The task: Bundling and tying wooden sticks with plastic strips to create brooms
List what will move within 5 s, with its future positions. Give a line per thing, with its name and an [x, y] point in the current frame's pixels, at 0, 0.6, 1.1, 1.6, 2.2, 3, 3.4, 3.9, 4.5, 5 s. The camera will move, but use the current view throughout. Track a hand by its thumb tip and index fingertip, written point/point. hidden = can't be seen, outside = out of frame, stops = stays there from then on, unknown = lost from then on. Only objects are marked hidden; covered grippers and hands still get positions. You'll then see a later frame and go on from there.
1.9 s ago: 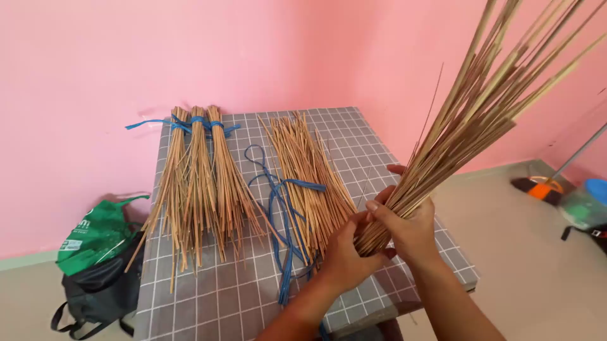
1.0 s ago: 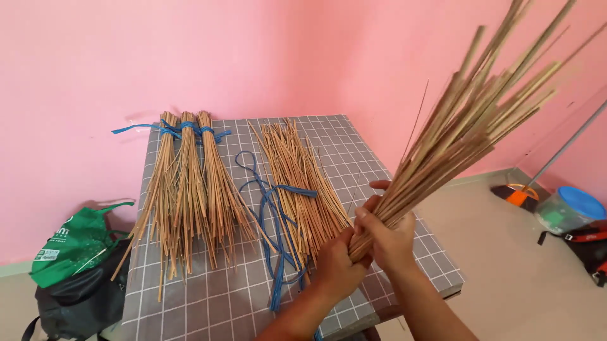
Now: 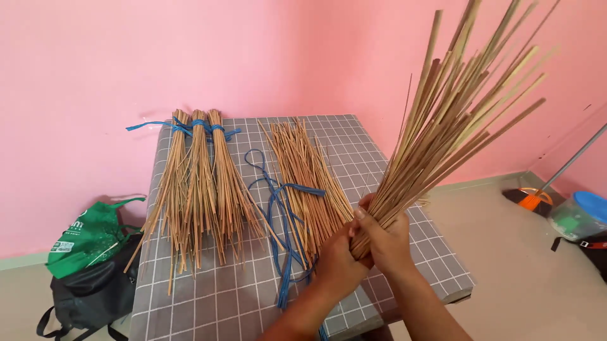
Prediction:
bundle of long wooden sticks: [427, 147] [432, 151] [441, 153] [451, 155] [446, 154] [421, 133] [308, 161] [294, 159] [289, 152] [289, 154]
thin wooden stick: hidden hidden hidden hidden hidden hidden hidden hidden [326, 165] [339, 162]
left hand: [371, 256]/[365, 231] [373, 255]/[367, 240] [378, 257]/[371, 236] [379, 262]/[374, 248] [374, 260]/[377, 236] [370, 251]/[370, 229] [349, 241]/[345, 227] [338, 223]/[338, 214] [338, 226]/[334, 220] [335, 223]/[331, 218]
right hand: [359, 214]/[361, 205] [358, 218]/[363, 207] [364, 215]/[368, 210] [365, 222]/[374, 200] [363, 226]/[369, 205] [367, 224]/[368, 186] [352, 195]/[356, 195] [335, 197]/[341, 195] [344, 205]/[342, 194] [363, 196]/[364, 198]

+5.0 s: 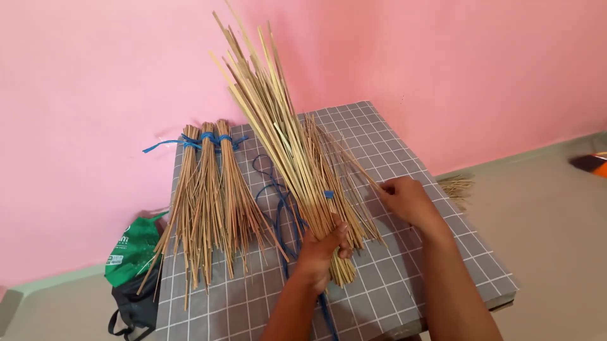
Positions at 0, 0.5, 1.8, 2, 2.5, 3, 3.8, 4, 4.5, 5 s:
bundle of long wooden sticks: [289, 159] [285, 154] [392, 127] [470, 129] [491, 162] [367, 130] [237, 183] [226, 166] [205, 131] [188, 115]
blue plastic tying strip: [287, 207] [287, 207] [287, 207] [287, 207] [287, 207] [287, 207] [284, 184] [318, 186] [373, 190] [405, 193]
thin wooden stick: [349, 159] [351, 139] hidden hidden hidden hidden hidden hidden hidden hidden
left hand: [345, 228]/[341, 222] [340, 223]/[340, 217] [387, 268]/[386, 259] [401, 281]/[394, 276] [408, 274]/[405, 228] [385, 250]/[384, 245] [281, 216]/[297, 201] [259, 175]/[286, 166] [246, 146]/[251, 161] [249, 147]/[252, 157]
right hand: [379, 194]/[381, 194] [379, 189]/[373, 174] [351, 238]/[349, 181] [376, 234]/[381, 182] [386, 241]/[406, 198] [443, 201]/[406, 169] [306, 172]/[308, 170] [357, 194]/[352, 192] unknown

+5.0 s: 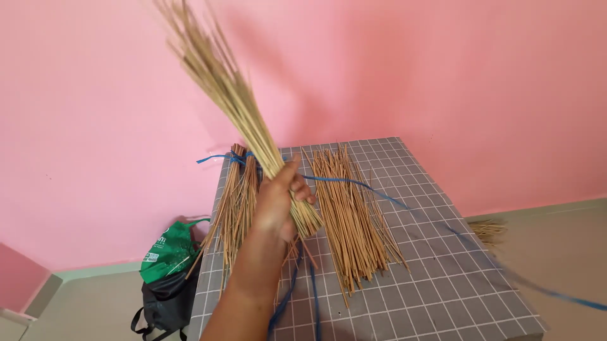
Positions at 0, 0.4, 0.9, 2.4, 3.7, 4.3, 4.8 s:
bundle of long wooden sticks: [249, 128] [341, 124] [395, 176] [395, 166] [222, 166] [238, 165] [250, 162]
blue plastic tying strip: [427, 218] [380, 236] [339, 224] [343, 218] [375, 220] [390, 226] [392, 228]
left hand: [293, 157]/[293, 167] [369, 229]/[357, 237] [381, 292]/[361, 228] [371, 297]/[356, 239] [323, 221]/[326, 223] [343, 232]/[357, 220] [346, 240]/[346, 217]
right hand: [595, 274]/[583, 254] [420, 243]/[407, 218] [350, 264]/[350, 250] [342, 260]/[346, 252] [328, 296]/[339, 272] [339, 283]/[337, 270] [330, 272]/[330, 267]

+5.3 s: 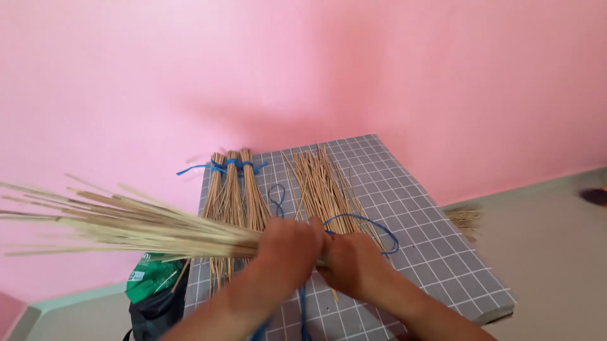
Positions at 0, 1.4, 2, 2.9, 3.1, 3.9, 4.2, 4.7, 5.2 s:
bundle of long wooden sticks: [185, 237] [220, 266] [213, 269] [179, 250] [194, 251] [191, 248] [186, 222] [197, 261] [219, 248]
blue plastic tying strip: [372, 222] [341, 245] [302, 207] [318, 222] [335, 222] [311, 212] [338, 248] [317, 210] [342, 248]
left hand: [305, 244]/[304, 233] [299, 247]/[314, 210] [302, 255]/[298, 239] [284, 234]/[278, 233] [301, 228]/[297, 230] [291, 212]/[286, 216] [312, 234]/[307, 239] [297, 211]/[292, 211] [322, 240]/[318, 240]
right hand: [321, 265]/[316, 248] [331, 220]/[328, 199] [319, 234]/[326, 188] [341, 234]/[338, 232] [358, 220]/[349, 221] [333, 249]/[328, 247] [348, 220]/[346, 218] [329, 250]/[326, 256] [340, 234]/[341, 240]

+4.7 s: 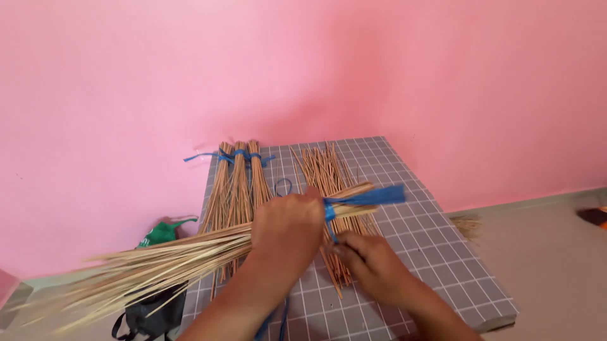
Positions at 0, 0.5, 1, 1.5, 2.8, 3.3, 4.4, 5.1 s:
bundle of long wooden sticks: [209, 254] [233, 241] [200, 245] [231, 261] [228, 261] [226, 245] [330, 274] [336, 284]
blue plastic tying strip: [330, 210] [356, 249] [348, 251] [336, 222] [337, 219] [366, 279] [337, 227] [336, 231]
left hand: [310, 210]/[305, 210] [336, 240]/[333, 240] [322, 240]/[318, 243] [320, 225]/[316, 227] [322, 224]/[318, 213] [339, 278]/[332, 284] [327, 220]/[327, 208] [325, 216]/[331, 219]
right hand: [340, 251]/[336, 257] [353, 236]/[354, 241] [370, 249]/[369, 244] [348, 252]/[349, 268] [346, 257]/[342, 265] [373, 253]/[372, 261] [350, 224]/[352, 221] [343, 227]/[336, 222]

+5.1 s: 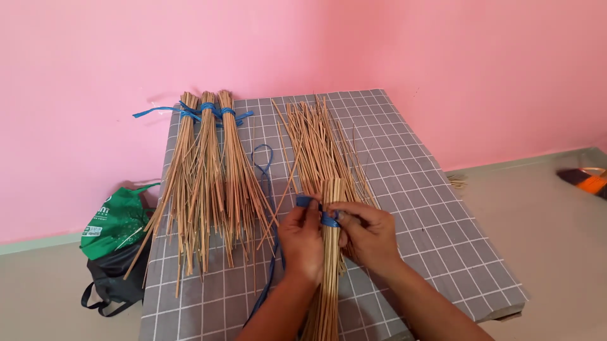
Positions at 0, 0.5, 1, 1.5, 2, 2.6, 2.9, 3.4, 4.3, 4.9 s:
blue plastic tying strip: [328, 218] [328, 217] [335, 216] [339, 216] [335, 212] [340, 217] [343, 223] stops
left hand: [315, 198]/[322, 203] [316, 203]/[322, 194] [327, 215]/[326, 196] [332, 214]/[335, 206] [339, 214]/[338, 201] [335, 214]/[340, 201] [340, 214]/[347, 211] [334, 209]/[334, 214] [325, 199]/[333, 208] [326, 200]/[327, 201]
right hand: [337, 214]/[328, 208] [340, 206]/[335, 201] [341, 205]/[341, 201] [344, 208]/[342, 200] [340, 214]/[338, 208] [347, 196]/[342, 206] [353, 194]/[349, 190] [346, 222]/[343, 209] [351, 219]/[353, 218] [362, 222]/[360, 223]

